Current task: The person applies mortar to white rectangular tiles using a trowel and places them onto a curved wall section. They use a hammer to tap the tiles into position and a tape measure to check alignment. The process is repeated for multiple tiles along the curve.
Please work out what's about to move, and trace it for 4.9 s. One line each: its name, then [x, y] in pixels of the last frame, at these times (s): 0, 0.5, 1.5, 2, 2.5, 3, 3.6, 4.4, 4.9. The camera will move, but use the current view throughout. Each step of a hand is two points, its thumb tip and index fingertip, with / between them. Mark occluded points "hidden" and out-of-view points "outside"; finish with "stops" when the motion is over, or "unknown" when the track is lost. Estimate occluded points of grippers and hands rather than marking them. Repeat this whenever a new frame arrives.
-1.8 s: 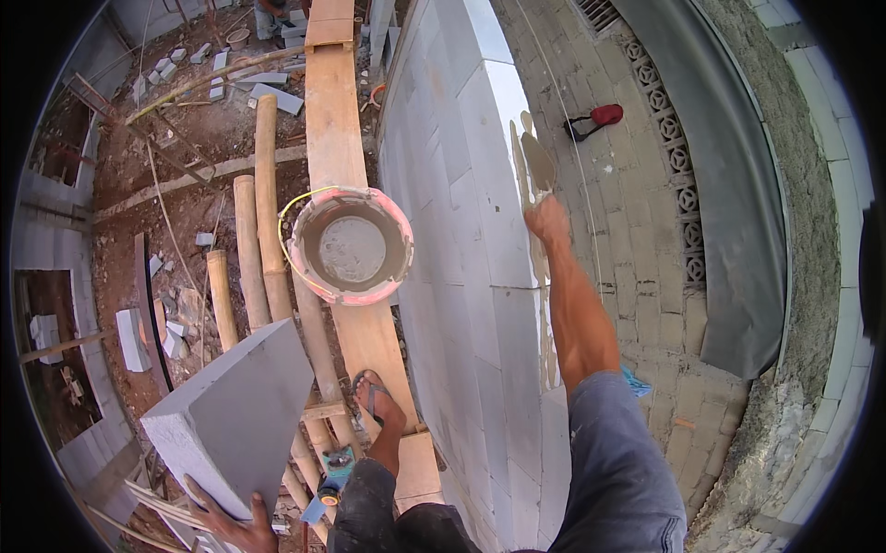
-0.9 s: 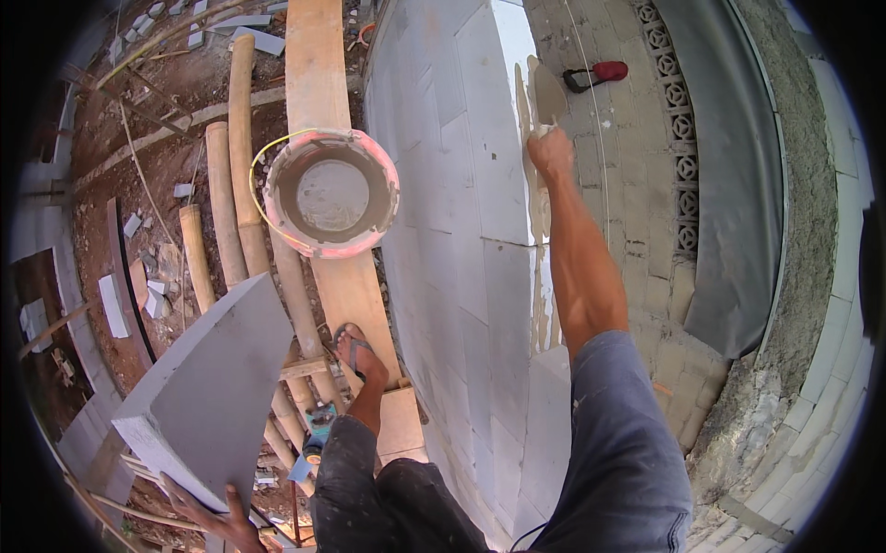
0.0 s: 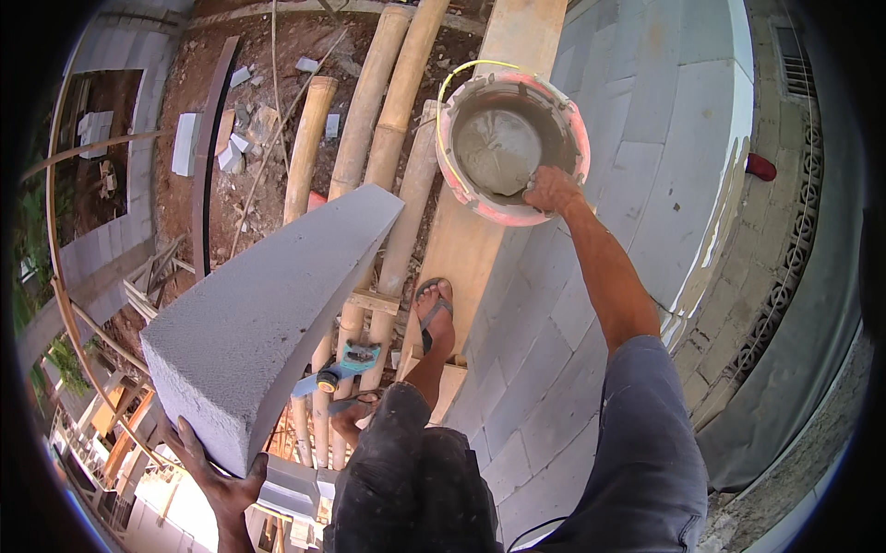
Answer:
pointed trowel with wooden handle: [518, 177] [537, 170] [287, 292] [412, 387] [546, 148] [554, 180] [366, 285] [532, 179] [543, 178]
white rectangular concrete block: [263, 318] [245, 339] [264, 355] [281, 310] [263, 324] [268, 321] [255, 353] [292, 308] [284, 337]
left hand: [260, 458]/[171, 409] [259, 462]/[161, 405] [306, 422]/[210, 373] [304, 391]/[238, 349] [303, 423]/[292, 403] [312, 416]/[296, 394] [241, 427]/[250, 355] [320, 407]/[290, 367] [310, 415]/[299, 395]
right hand: [529, 197]/[537, 189] [561, 209]/[568, 202] [269, 413]/[232, 402] [446, 425]/[409, 423] [556, 180]/[565, 170] [584, 209]/[594, 205] [430, 458]/[312, 450] [571, 208]/[555, 180] [442, 212]/[471, 191]

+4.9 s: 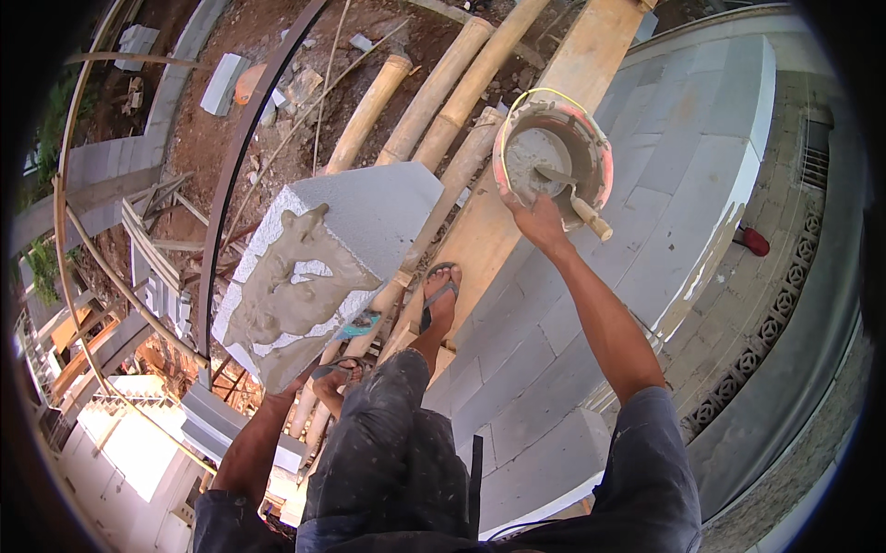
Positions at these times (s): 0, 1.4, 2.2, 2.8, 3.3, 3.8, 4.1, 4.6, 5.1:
white rectangular concrete block: [325, 263] [509, 352] [673, 340] [787, 454] [755, 377] [698, 368] [680, 373] [674, 374] [683, 359]
left hand: [329, 342]/[319, 323] [429, 354]/[466, 342] [590, 319]/[591, 299] [678, 251]/[646, 236] [135, 194]/[133, 178] [137, 179]/[137, 168] [163, 154]/[164, 144] [211, 141]/[211, 132] [271, 146]/[273, 134]
right hand: [498, 196]/[520, 188] [501, 354]/[523, 262] [688, 484]/[764, 365] unknown

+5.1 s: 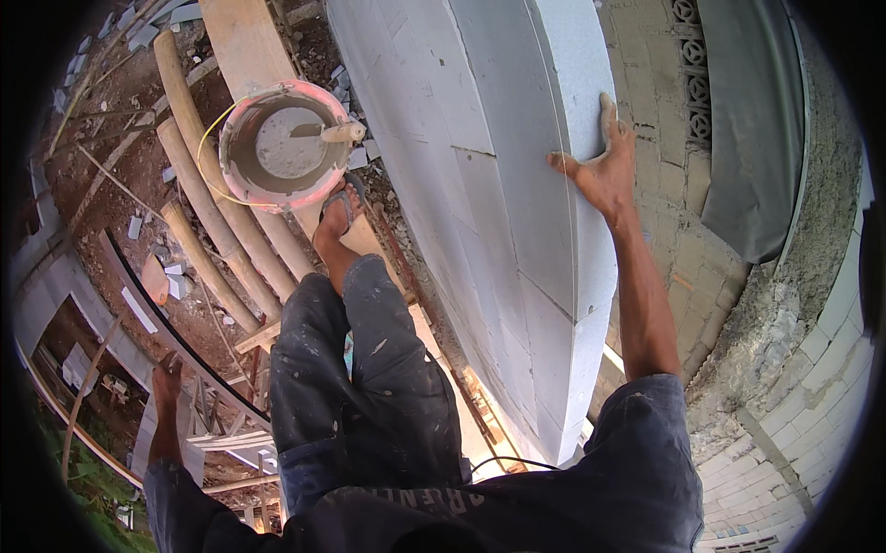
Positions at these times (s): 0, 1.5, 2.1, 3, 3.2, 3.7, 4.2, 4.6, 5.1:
claw hammer: [440, 396] [440, 396] [440, 396] [440, 396] [440, 396] [440, 396] [428, 398] [409, 383] [626, 318]
left hand: [177, 360]/[173, 351] [388, 118]/[386, 101] [539, 151]/[572, 112] [532, 109]/[565, 73] [541, 86]/[572, 54] [564, 38]/[592, 14] [572, 47]/[597, 16] [548, 100]/[582, 54] [534, 163]/[552, 109]
right hand: [554, 165]/[602, 102] [593, 230]/[611, 209] [586, 286]/[596, 273] [382, 377]/[377, 374] [332, 374]/[333, 365] [386, 377]/[386, 379] [418, 387]/[411, 383] [367, 389]/[362, 390] [596, 356]/[604, 342]

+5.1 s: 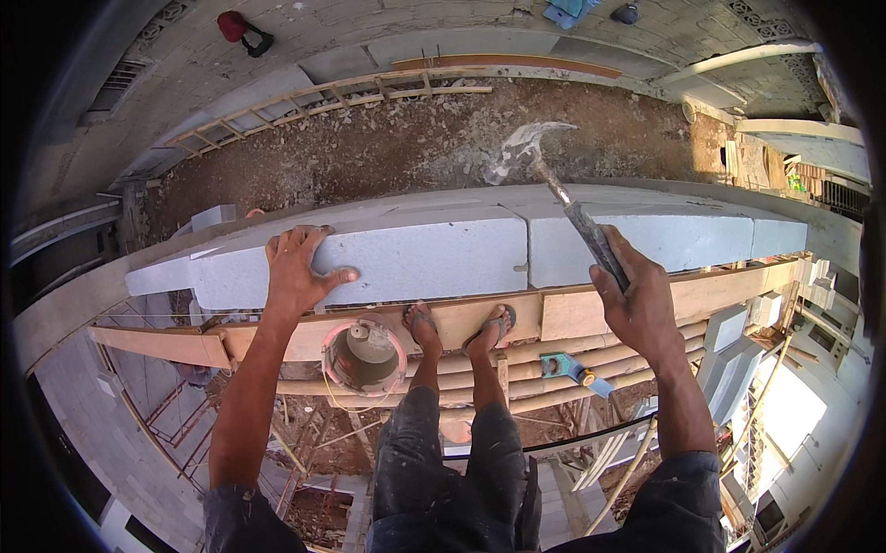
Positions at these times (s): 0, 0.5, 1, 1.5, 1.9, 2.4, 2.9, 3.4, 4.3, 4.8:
claw hammer: [570, 207] [488, 163] [453, 160] [372, 168] [353, 183] [335, 154] [374, 139] [471, 154] [440, 169] [456, 156]
left hand: [359, 280]/[326, 232] [364, 288]/[333, 239] [364, 288]/[332, 240] [349, 325]/[346, 237] [337, 323]/[351, 237] [342, 329]/[358, 241] [332, 317]/[353, 243] [339, 329]/[347, 242] [341, 313]/[348, 241] [331, 304]/[341, 235]
right hand: [600, 272]/[607, 231] [537, 194]/[535, 169] [500, 189]/[495, 163] [427, 190]/[426, 179] [407, 191]/[407, 185] [383, 182]/[383, 174] [422, 160]/[432, 143] [522, 187]/[525, 165] [486, 181]/[488, 168] [496, 183]/[502, 161]

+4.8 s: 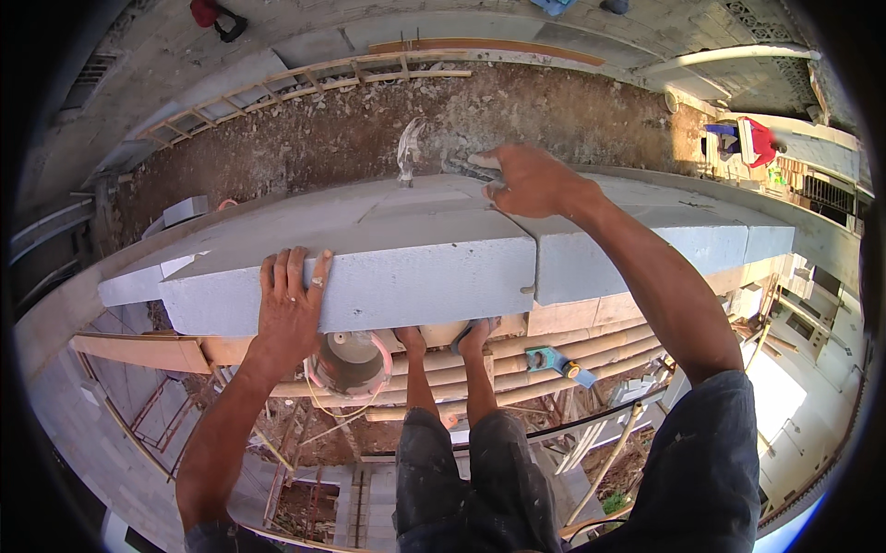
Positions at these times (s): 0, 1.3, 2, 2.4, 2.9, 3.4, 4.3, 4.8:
claw hammer: [450, 163] [546, 318] [161, 241] [136, 264] [118, 284] [105, 299] [221, 290] [217, 283]
left hand: [313, 323]/[319, 250] [366, 276]/[347, 223] [401, 255]/[385, 208] [398, 196]/[406, 170] [396, 197]/[410, 184] [414, 219]/[407, 183] [411, 236]/[374, 188] [405, 229]/[380, 195]
right hand: [490, 190]/[495, 163] [556, 355]/[561, 353] [218, 284]/[226, 238] [95, 258]/[91, 253] [106, 268]/[103, 260] [109, 294]/[103, 279] [245, 323]/[259, 291] [242, 327]/[258, 293]

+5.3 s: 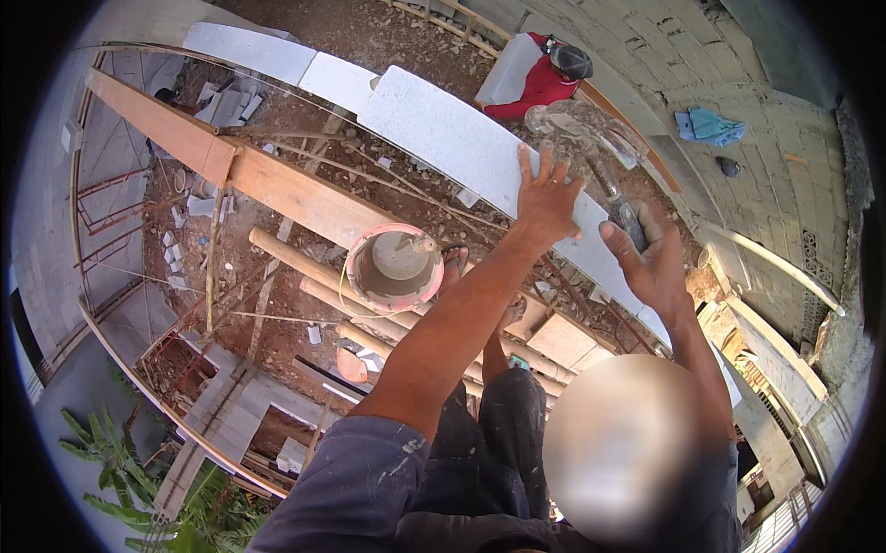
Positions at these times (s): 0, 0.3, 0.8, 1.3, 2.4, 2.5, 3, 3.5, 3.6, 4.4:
claw hammer: [606, 180] [668, 287] [643, 344] [623, 325] [364, 30] [309, 25] [318, 27] [634, 318] [611, 380] [498, 474]
left hand: [574, 233]/[576, 183] [559, 230]/[561, 177] [553, 226]/[557, 174] [548, 223]/[555, 170] [592, 235]/[596, 185] [593, 228]/[595, 180] [594, 224]/[595, 185] [555, 205]/[559, 153] [523, 188]/[523, 126] [495, 219]/[455, 145]
right hand: [599, 229]/[611, 222] [651, 311]/[652, 316] [634, 364]/[625, 371] [622, 349]/[626, 350] [392, 32]/[384, 18] [337, 11]/[338, 6] [353, 22]/[363, 5] [611, 344]/[619, 358] [594, 398]/[599, 413] [498, 476]/[484, 490]

